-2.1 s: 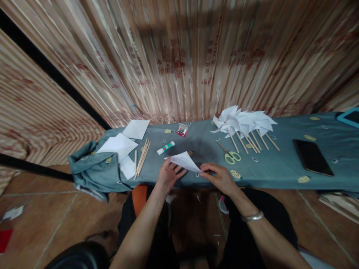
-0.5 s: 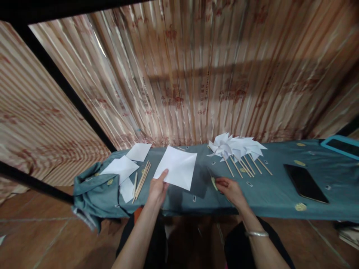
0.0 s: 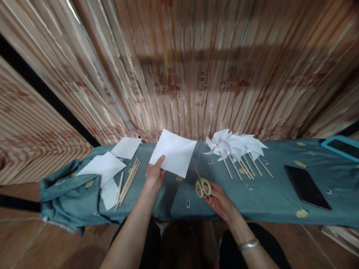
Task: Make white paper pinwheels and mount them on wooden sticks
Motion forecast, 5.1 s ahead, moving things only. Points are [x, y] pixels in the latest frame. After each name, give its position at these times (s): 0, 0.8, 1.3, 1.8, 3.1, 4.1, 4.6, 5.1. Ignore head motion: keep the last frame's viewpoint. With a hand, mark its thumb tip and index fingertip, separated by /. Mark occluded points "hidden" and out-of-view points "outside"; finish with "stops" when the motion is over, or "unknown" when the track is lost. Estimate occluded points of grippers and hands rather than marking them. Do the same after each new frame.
white square paper sheet: [174, 153] [172, 149] [177, 150] [177, 150] [180, 152] [184, 155] [187, 157] [189, 158]
green-handled scissors: [201, 182] [192, 192] [192, 189] [193, 189] [194, 188] [195, 186] stops
left hand: [166, 156]/[163, 153] [164, 151]/[161, 149] [170, 153]/[167, 150] [170, 153]/[168, 151] [174, 155]/[171, 153] [177, 157]/[175, 156] [179, 159]/[176, 157] [180, 160]/[178, 159]
right hand: [203, 187]/[201, 183] [194, 199]/[186, 189] [194, 196]/[186, 188] [194, 194]/[187, 189] [192, 193]/[189, 187] [194, 190]/[189, 187] stops

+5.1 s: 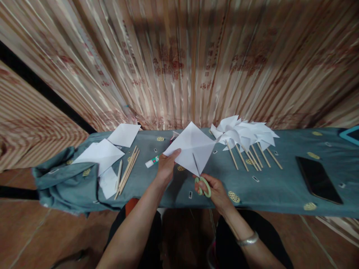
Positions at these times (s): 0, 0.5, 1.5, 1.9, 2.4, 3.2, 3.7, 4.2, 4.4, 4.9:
white square paper sheet: [192, 147] [193, 148] [184, 143] [188, 155] [200, 178] [205, 159] [194, 149] [182, 140] [182, 141] [187, 143]
green-handled scissors: [201, 180] [201, 180] [199, 186] [231, 176] [224, 175] [221, 165] [216, 169] [200, 193] [197, 194] [198, 188]
left hand: [183, 150]/[180, 148] [183, 150]/[181, 149] [177, 146]/[173, 144] [179, 153]/[175, 151] [193, 168]/[192, 166] [206, 174]/[204, 166] [195, 160]/[190, 156] [184, 152]/[179, 148] [185, 152]/[180, 147] [189, 155]/[184, 147]
right hand: [197, 182]/[193, 180] [197, 182]/[196, 184] [199, 190]/[192, 189] [227, 180]/[219, 173] [213, 178]/[214, 171] [211, 167]/[214, 162] [204, 174]/[207, 166] [194, 199]/[190, 191] [191, 199]/[188, 194] [190, 192]/[189, 189]

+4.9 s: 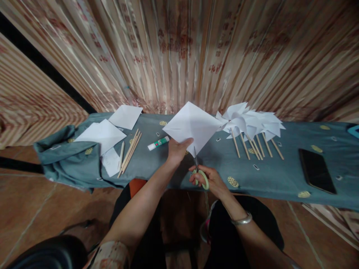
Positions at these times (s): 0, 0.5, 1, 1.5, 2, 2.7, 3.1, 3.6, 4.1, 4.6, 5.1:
white square paper sheet: [191, 127] [192, 128] [191, 127] [190, 127] [188, 128] [193, 130] [193, 132] [194, 133] [195, 134] [197, 135] [197, 136]
left hand: [192, 139]/[187, 132] [192, 140]/[188, 133] [192, 139]/[187, 133] [191, 139]/[188, 135] [189, 139]/[187, 136] [193, 143]/[190, 139] [193, 144]/[190, 140] [194, 145]/[191, 141] [195, 146]/[192, 144] [196, 148]/[194, 146] [196, 148]/[193, 147]
right hand: [192, 174]/[190, 172] [192, 173]/[189, 171] [191, 174]/[189, 171] [191, 174]/[190, 170] [191, 173]/[191, 171] [192, 172]/[192, 169] [192, 172]/[193, 168] stops

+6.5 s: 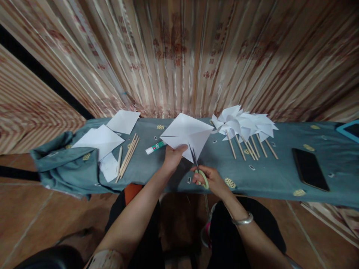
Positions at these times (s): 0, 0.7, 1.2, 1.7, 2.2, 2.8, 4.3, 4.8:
white square paper sheet: [187, 135] [195, 152] [199, 148] [190, 142] [173, 131] [177, 132] [177, 132] [180, 134]
green-handled scissors: [199, 171] [231, 155] [224, 151] [213, 151] [201, 167] [194, 171] stops
left hand: [188, 146]/[185, 143] [188, 160]/[188, 156] [186, 151]/[188, 152] [186, 147]/[186, 145] [165, 136]/[167, 132] [168, 137]/[169, 132] [169, 137]/[169, 132] [172, 139]/[172, 134]
right hand: [192, 176]/[191, 172] [226, 154]/[220, 151] [213, 151]/[214, 150] [203, 149]/[205, 148] [197, 167]/[190, 167] [190, 175]/[184, 174] [187, 177]/[186, 174] [189, 173]/[186, 173]

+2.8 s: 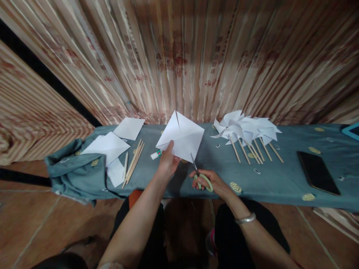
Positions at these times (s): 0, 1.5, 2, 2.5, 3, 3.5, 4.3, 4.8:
white square paper sheet: [181, 137] [181, 138] [184, 139] [184, 139] [187, 140] stops
left hand: [173, 142]/[174, 138] [173, 142]/[173, 137] [177, 144]/[177, 139] [176, 144]/[177, 140] [179, 145]/[181, 143] stops

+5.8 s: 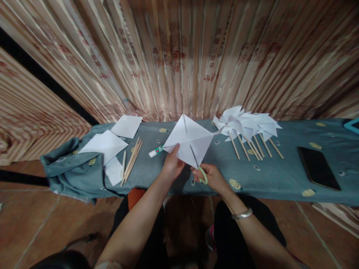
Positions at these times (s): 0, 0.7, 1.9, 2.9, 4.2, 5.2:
white square paper sheet: [188, 140] [182, 137] [209, 151] [185, 134] [186, 135] [188, 136]
green-handled scissors: [200, 169] [198, 171] [233, 153] [204, 174] [204, 173] [204, 171]
left hand: [179, 145]/[181, 142] [174, 142]/[177, 139] [190, 146]/[199, 148] [191, 142]/[183, 135] [192, 144]/[183, 135] [191, 144]/[187, 140]
right hand: [191, 172]/[191, 173] [192, 176]/[191, 177] [220, 152]/[222, 149] [198, 176]/[194, 177] [196, 177]/[196, 176] [196, 176]/[196, 175]

